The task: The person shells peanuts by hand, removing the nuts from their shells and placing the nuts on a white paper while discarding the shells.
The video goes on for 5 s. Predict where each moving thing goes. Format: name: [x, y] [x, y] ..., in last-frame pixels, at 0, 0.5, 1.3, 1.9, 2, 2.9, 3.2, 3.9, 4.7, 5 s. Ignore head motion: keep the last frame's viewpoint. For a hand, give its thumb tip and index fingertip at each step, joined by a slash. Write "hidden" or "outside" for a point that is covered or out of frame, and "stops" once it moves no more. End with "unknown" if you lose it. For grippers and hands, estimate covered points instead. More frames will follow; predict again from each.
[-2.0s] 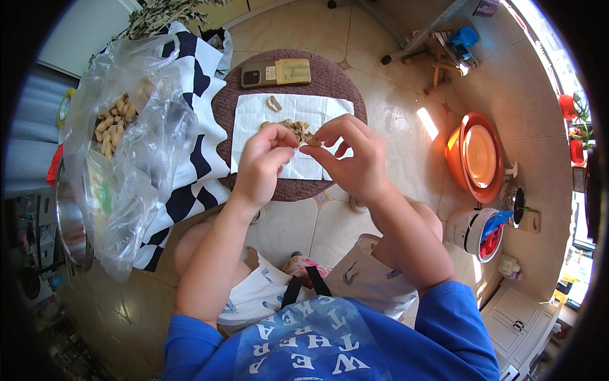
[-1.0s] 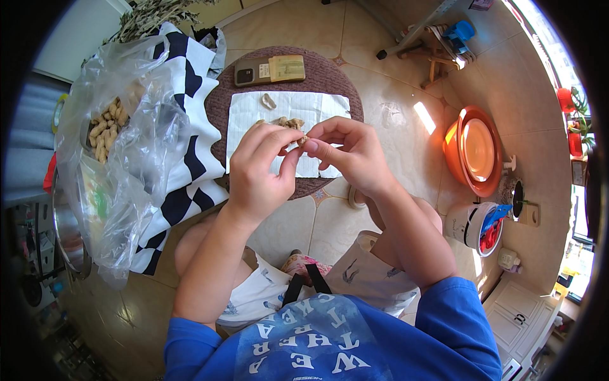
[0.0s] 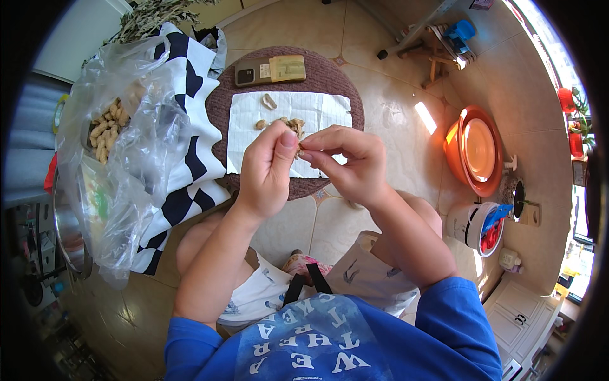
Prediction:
cracked peanut pod: [299, 150] [300, 155] [301, 140] [300, 128] [300, 129] [309, 126] [310, 130] [302, 122] hidden hidden
left hand: [290, 132]/[292, 153] [290, 132]/[303, 152] [291, 122]/[303, 144] [275, 109]/[280, 136] [274, 107]/[279, 132] [309, 132]/[306, 119] [311, 136]/[307, 124] [289, 106]/[298, 141] [283, 110]/[300, 127] [289, 120]/[300, 129]
right hand: [307, 156]/[305, 145] [309, 160]/[304, 141] [310, 137]/[305, 134] [314, 124]/[305, 128] [314, 125]/[305, 128] [320, 120]/[307, 125] [328, 110]/[311, 123] [310, 120]/[305, 119] [294, 136]/[290, 118] [319, 97]/[316, 90]

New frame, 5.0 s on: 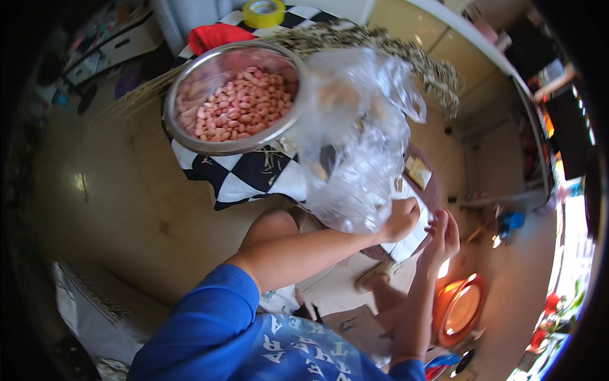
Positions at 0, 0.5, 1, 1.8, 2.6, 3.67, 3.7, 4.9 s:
half-open peanut with pink kernel: hidden hidden hidden [385, 192] [429, 228] [413, 239] [412, 238] [418, 241]
left hand: [418, 210]/[415, 219] [417, 222]/[418, 221] [443, 260]/[431, 272] [377, 205]/[378, 198] [427, 220]/[424, 226] [423, 242]/[408, 231] [424, 236]/[411, 229] [419, 233]/[417, 232]
right hand: [445, 215]/[443, 208] [350, 73]/[338, 25] [451, 242]/[445, 220] [460, 237]/[443, 231] [427, 233]/[433, 221] [408, 246]/[409, 238] [409, 245]/[409, 237] [420, 248]/[428, 245]

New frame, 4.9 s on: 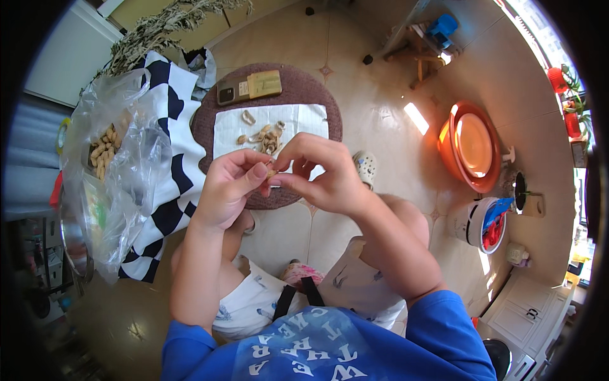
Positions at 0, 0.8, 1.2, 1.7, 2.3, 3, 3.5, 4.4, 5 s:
half-open peanut with pink kernel: [270, 174] [285, 168] [276, 170] [244, 153] [254, 157] [244, 143] [251, 147] [260, 159] [247, 151]
left hand: [261, 167]/[270, 161] [276, 167]/[284, 161] [269, 167]/[272, 161] [236, 153]/[242, 149] [246, 156]/[250, 151] [231, 143]/[239, 140] [240, 144]/[252, 139] [252, 151]/[263, 154] [234, 149]/[247, 149]
right hand: [277, 180]/[283, 168] [296, 181]/[295, 168] [288, 183]/[292, 173] [274, 154]/[273, 144] [260, 167]/[264, 157] [261, 155]/[265, 150] [267, 158]/[266, 145] [270, 167]/[272, 161] [263, 176]/[271, 169]

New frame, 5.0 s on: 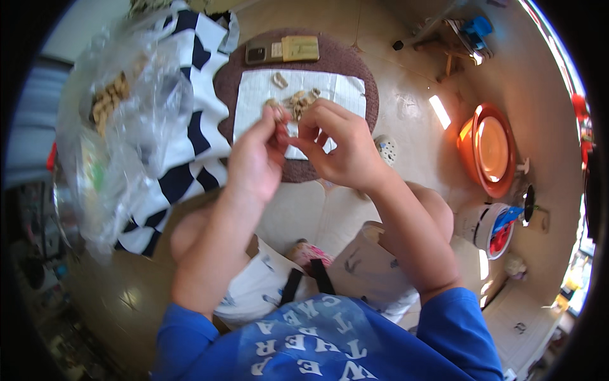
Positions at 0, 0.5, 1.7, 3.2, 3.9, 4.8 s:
half-open peanut with pink kernel: [279, 113] [289, 105] [297, 114] [297, 108] hidden hidden
left hand: [264, 110]/[279, 112] [277, 101]/[291, 101] [291, 107]/[300, 128] [289, 100]/[299, 117] [287, 94]/[282, 104] [351, 123]/[336, 108]
right hand: [298, 143]/[309, 135] [311, 97]/[314, 91] [299, 112]/[294, 111] [301, 112]/[298, 108] [322, 103]/[320, 97] unknown

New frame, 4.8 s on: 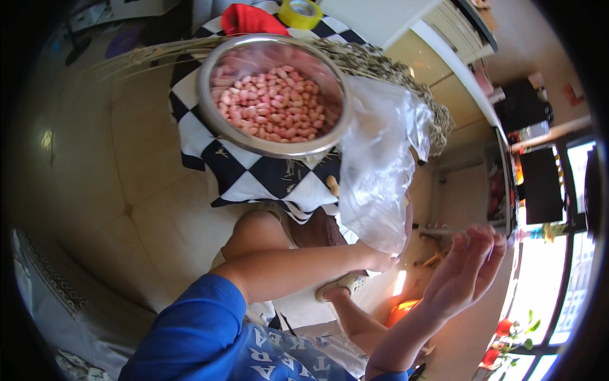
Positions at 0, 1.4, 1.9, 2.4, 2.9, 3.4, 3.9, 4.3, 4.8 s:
whole tan peanut pod: hidden hidden hidden hidden [410, 165] [413, 245] [415, 248] [395, 255] [386, 257]
left hand: [394, 259]/[392, 246] [397, 302]/[415, 265] [384, 288]/[381, 290] [398, 287]/[403, 282] [384, 276]/[378, 267] [411, 237]/[390, 244] [417, 225]/[416, 253] [402, 281]/[383, 256] [392, 283]/[373, 258]
right hand: [490, 246]/[490, 233] [421, 288]/[403, 260] [393, 165]/[390, 156] [365, 128]/[366, 120] [417, 169]/[416, 160] [423, 246]/[417, 241] [406, 248]/[413, 237] [388, 259]/[392, 254] [384, 262]/[383, 256]

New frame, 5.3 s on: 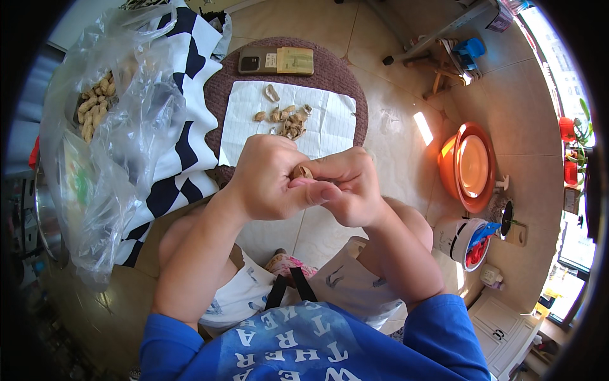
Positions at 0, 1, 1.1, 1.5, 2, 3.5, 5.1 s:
whole tan peanut pod: [302, 172] [301, 154] [303, 156] [301, 158] [307, 155] [319, 143] [310, 125]
left hand: [339, 201]/[288, 184] [300, 128]/[286, 150] [307, 132]/[286, 151] [335, 196]/[304, 190] [342, 186]/[317, 196] [310, 122]/[310, 142] [292, 107]/[301, 129]
right hand: [302, 187]/[296, 183] [287, 166]/[293, 182] [290, 168]/[296, 183] [294, 171]/[296, 186] [301, 170]/[306, 197] [334, 108]/[306, 146] [325, 113]/[318, 138]

